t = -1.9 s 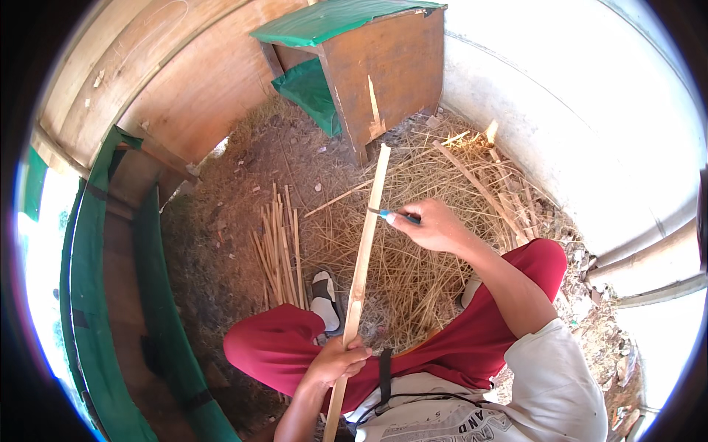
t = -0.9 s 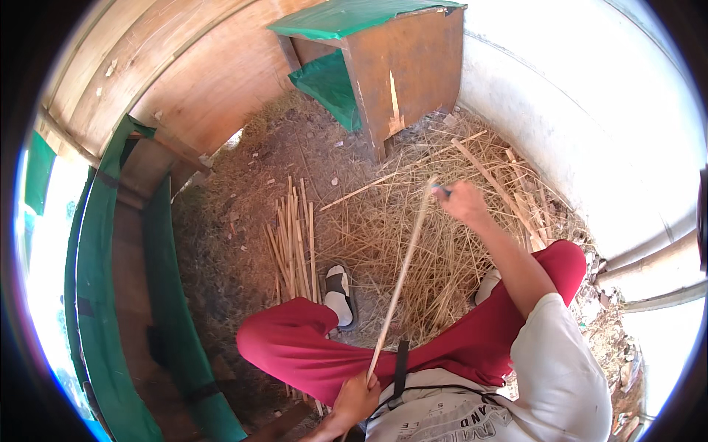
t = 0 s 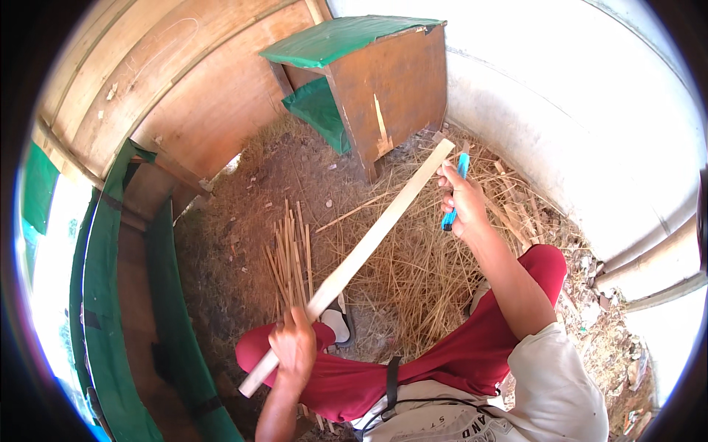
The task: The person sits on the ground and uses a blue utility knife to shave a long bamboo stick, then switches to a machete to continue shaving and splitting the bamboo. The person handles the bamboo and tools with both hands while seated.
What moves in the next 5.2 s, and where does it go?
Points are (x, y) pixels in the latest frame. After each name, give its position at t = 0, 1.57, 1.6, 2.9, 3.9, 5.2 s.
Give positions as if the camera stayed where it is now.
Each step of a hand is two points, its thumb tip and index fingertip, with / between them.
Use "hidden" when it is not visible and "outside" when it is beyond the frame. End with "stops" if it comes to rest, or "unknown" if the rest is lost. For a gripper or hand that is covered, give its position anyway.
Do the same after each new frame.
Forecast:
long bamboo strip: (351, 265) (359, 208) (359, 208) (358, 208) (348, 203) (347, 218)
blue utility knife: (456, 192) (484, 165) (483, 165) (481, 165) (464, 169) (423, 192)
left hand: (295, 316)/(299, 323) (312, 235)/(305, 230) (311, 235)/(305, 231) (307, 240)/(304, 233) (300, 238)/(295, 233) (314, 260)/(300, 252)
right hand: (445, 164)/(440, 174) (482, 129)/(479, 143) (482, 129)/(478, 143) (478, 133)/(474, 141) (447, 144)/(449, 150) (411, 187)/(418, 193)

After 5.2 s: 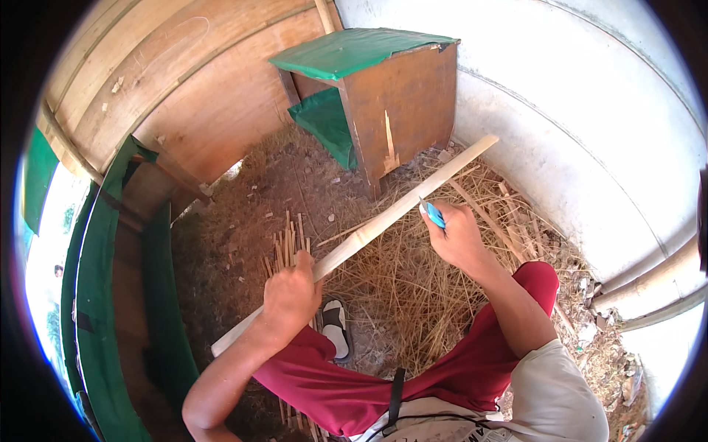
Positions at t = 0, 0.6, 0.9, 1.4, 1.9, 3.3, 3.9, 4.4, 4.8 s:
long bamboo strip: (357, 240) (387, 279) (388, 272) (381, 277) (380, 294) (359, 348) (381, 293) (379, 302) (376, 309)
blue utility knife: (436, 217) (428, 235) (428, 229) (407, 256) (410, 263) (429, 239) (415, 274) (414, 264) (413, 256)
left hand: (322, 280)/(307, 272) (388, 325)/(379, 341) (403, 297)/(393, 311) (402, 300)/(386, 308) (395, 316)/(383, 314) (368, 389)/(355, 388) (395, 313)/(385, 316) (386, 320)/(383, 322) (383, 328)/(377, 331)
right hand: (424, 212)/(431, 218) (399, 230)/(402, 237) (399, 223)/(403, 231) (408, 261)/(416, 260) (414, 267)/(420, 268) (435, 251)/(438, 248) (422, 277)/(426, 278) (418, 266)/(422, 267) (416, 258)/(420, 260)

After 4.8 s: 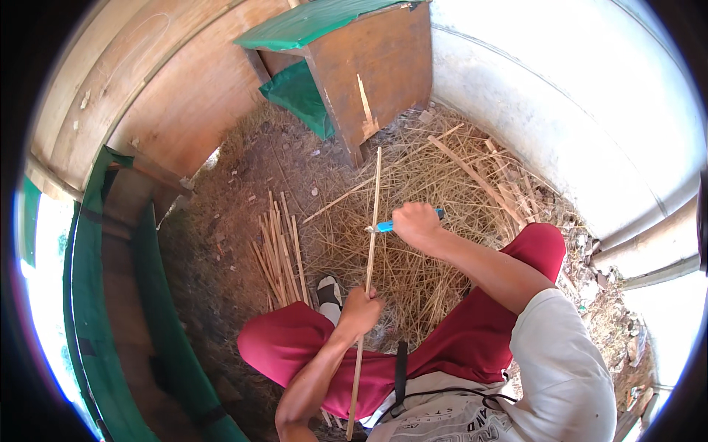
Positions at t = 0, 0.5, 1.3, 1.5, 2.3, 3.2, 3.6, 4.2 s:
long bamboo strip: (368, 283) (375, 317) (361, 281) (362, 256) (372, 278) (378, 284) (387, 307) (386, 325)
blue utility knife: (402, 222) (429, 203) (400, 212) (404, 229) (402, 233) (409, 253) (431, 215) (449, 208)
left hand: (378, 302)/(372, 306) (385, 345)/(374, 344) (379, 306)/(364, 317) (380, 275)/(371, 282) (386, 302)/(375, 298) (393, 305)/(380, 304) (394, 329)/(384, 329) (392, 346)/(383, 346)
right hand: (405, 224)/(409, 225) (432, 207)/(434, 208) (411, 221)/(412, 220) (415, 238)/(418, 235) (404, 234)/(410, 234) (414, 256)/(418, 258) (431, 216)/(434, 215) (447, 210)/(449, 210)

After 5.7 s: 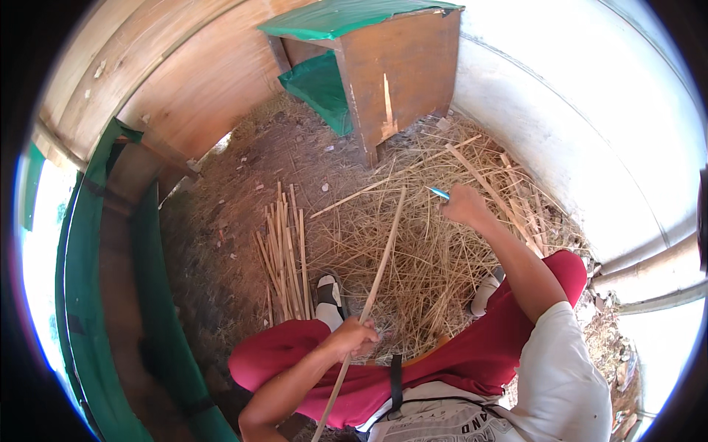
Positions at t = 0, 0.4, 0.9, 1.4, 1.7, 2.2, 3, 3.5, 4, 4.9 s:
long bamboo strip: (366, 313) (373, 276) (376, 271) (378, 266) (378, 260) (384, 282) (378, 330) (338, 362) (375, 307) (381, 294)
blue utility knife: (444, 194) (430, 219) (417, 240) (413, 230) (408, 242) (420, 241) (438, 219) (462, 221) (424, 210) (420, 246)
left hand: (378, 338)/(366, 329) (392, 289)/(379, 296) (400, 277)/(386, 290) (398, 279)/(384, 290) (391, 280)/(383, 287) (398, 309)/(388, 304) (383, 365)/(372, 360) (350, 405)/(333, 400) (393, 342)/(372, 332) (388, 313)/(381, 312)
right hand: (447, 205)/(454, 205) (419, 228)/(435, 230) (404, 244)/(424, 254) (409, 235)/(420, 239) (411, 247)/(422, 248) (420, 246)/(426, 248) (432, 223)/(436, 224) (460, 227)/(462, 223) (429, 223)/(430, 223) (418, 252)/(422, 251)

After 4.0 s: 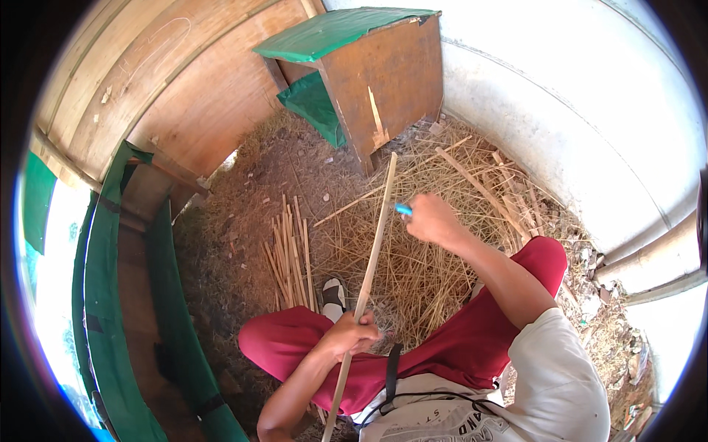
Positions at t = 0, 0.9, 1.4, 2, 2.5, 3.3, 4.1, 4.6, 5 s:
long bamboo strip: (363, 301) (372, 291) (375, 321) (348, 334) (360, 287) (365, 280) (371, 343) (346, 360) (348, 314)
blue utility knife: (409, 211) (408, 245) (426, 225) (424, 218) (392, 252) (401, 250) (437, 221) (454, 221) (403, 211)
left hand: (380, 334)/(361, 324) (380, 308)/(373, 308) (381, 347)/(372, 342) (366, 363)/(347, 367) (370, 311)/(354, 309) (373, 302)/(363, 299) (367, 378)/(361, 373) (355, 394)/(338, 393) (354, 361)/(345, 354)
right hand: (414, 223)/(416, 223) (407, 250)/(411, 250) (423, 229)/(425, 228) (424, 227)/(426, 224) (400, 259)/(400, 257) (400, 253)/(402, 253) (432, 224)/(434, 224) (447, 226)/(452, 225) (391, 221)/(403, 229)

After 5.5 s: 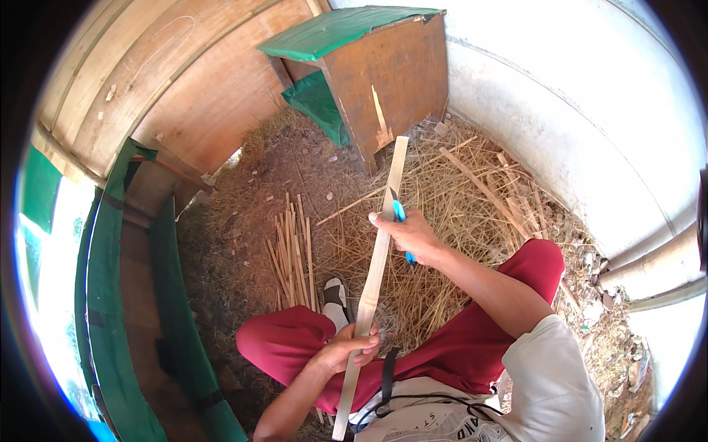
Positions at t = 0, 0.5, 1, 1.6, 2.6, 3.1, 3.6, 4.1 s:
long bamboo strip: (370, 298) (363, 289) (361, 284) (372, 312) (372, 326) (370, 303) (373, 328) (368, 304)
blue utility knife: (404, 229) (408, 218) (392, 261) (414, 229) (428, 217) (400, 267) (423, 219) (398, 266)
left hand: (378, 340)/(371, 334) (383, 327)/(361, 332) (380, 315)/(363, 323) (386, 346)/(371, 345) (377, 358)/(366, 361) (381, 331)/(367, 332) (381, 364)/(367, 365) (381, 332)/(368, 330)
right hand: (373, 217)/(384, 232) (375, 214)/(392, 231) (389, 268)/(395, 266) (409, 232)/(414, 233) (423, 218)/(425, 219) (397, 271)/(401, 271) (419, 218)/(421, 219) (398, 269)/(402, 269)

